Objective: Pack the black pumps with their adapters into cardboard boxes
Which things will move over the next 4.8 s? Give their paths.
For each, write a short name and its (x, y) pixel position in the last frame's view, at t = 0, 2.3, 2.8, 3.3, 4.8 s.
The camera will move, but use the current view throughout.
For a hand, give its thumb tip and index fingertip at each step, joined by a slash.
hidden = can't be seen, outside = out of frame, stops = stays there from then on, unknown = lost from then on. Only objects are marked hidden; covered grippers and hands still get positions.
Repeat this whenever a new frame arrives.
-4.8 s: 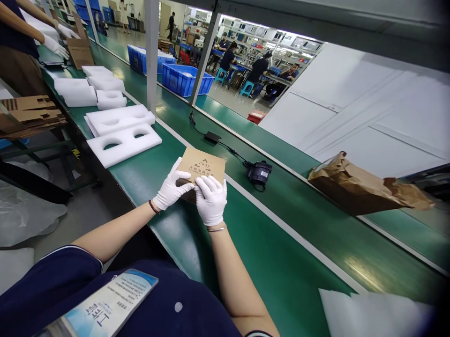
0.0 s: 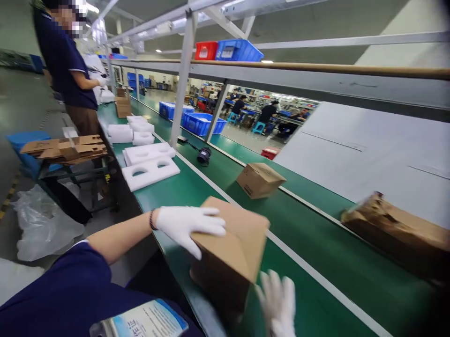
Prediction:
brown printed cardboard box: (229, 253) (262, 223) stops
white foam insert with hole: (163, 168) hidden (184, 186) stops

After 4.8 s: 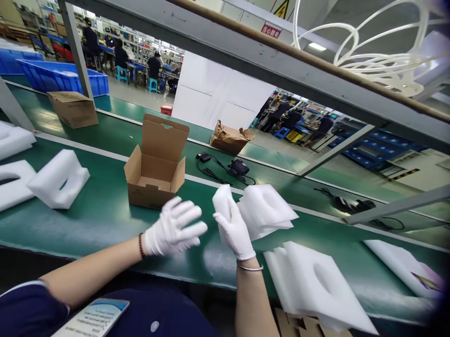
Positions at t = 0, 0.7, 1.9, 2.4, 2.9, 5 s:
black pump: (238, 168) (238, 168) (210, 154) (166, 171) (108, 213) (120, 211)
white foam insert with hole: hidden (219, 204) (219, 204) (219, 204) (221, 228) (146, 205)
left hand: (196, 234)/(201, 221) (130, 172)/(136, 165) (140, 171)/(145, 156) (167, 190)/(148, 161) (93, 227)/(97, 200) unknown

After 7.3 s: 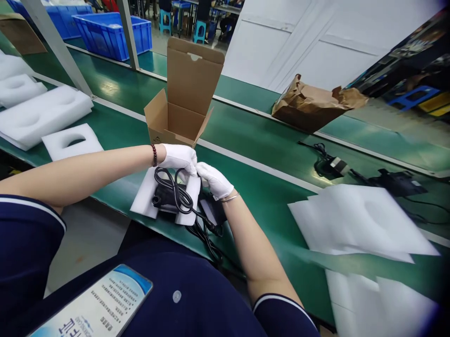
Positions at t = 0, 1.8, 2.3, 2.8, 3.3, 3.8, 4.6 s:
brown printed cardboard box: (179, 117) (179, 117) (179, 117) (179, 117) (179, 117) (183, 122) (200, 160)
black pump: (169, 196) (181, 124) (181, 121) (181, 121) (181, 121) hidden hidden
black power adapter with cable: (213, 210) (213, 210) (213, 210) (175, 198) (191, 175) (230, 112) (206, 170)
white foam insert with hole: (188, 197) (195, 121) (196, 116) (196, 116) (196, 116) (196, 116) hidden
white foam insert with hole: (147, 192) (165, 116) (167, 110) stops
left hand: (197, 175)/(195, 174) (170, 119)/(175, 116) unknown
right hand: (197, 165)/(197, 172) (193, 118)/(194, 108) (188, 199)/(188, 195) (192, 221)/(188, 222) (197, 201)/(199, 178) (227, 132)/(229, 120) unknown

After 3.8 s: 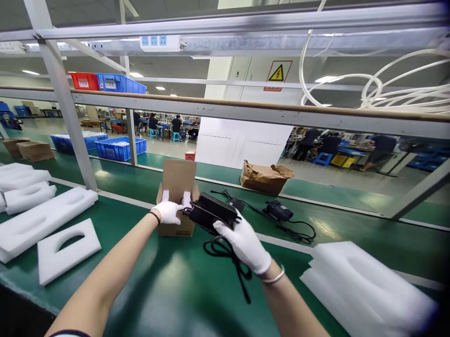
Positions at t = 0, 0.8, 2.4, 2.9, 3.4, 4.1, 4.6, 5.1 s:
brown printed cardboard box: (176, 208) (196, 242) (196, 242) (196, 242) (201, 236) (198, 237) (196, 236) (196, 240)
black power adapter with cable: (213, 214) (207, 258) (203, 241) (201, 245) (200, 244) (200, 242) hidden hidden
left hand: (178, 224)/(184, 209) (211, 278)/(203, 262) (195, 242)/(201, 228) unknown

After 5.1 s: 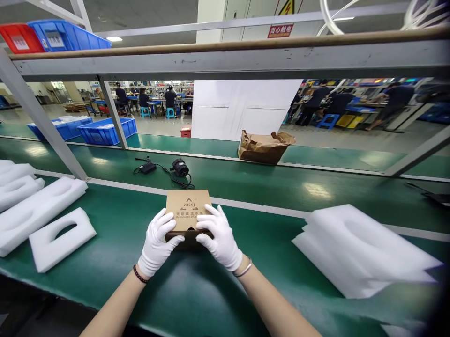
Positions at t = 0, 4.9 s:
brown printed cardboard box: (188, 217) (131, 160)
left hand: (179, 233)/(174, 222) (204, 294)/(201, 285)

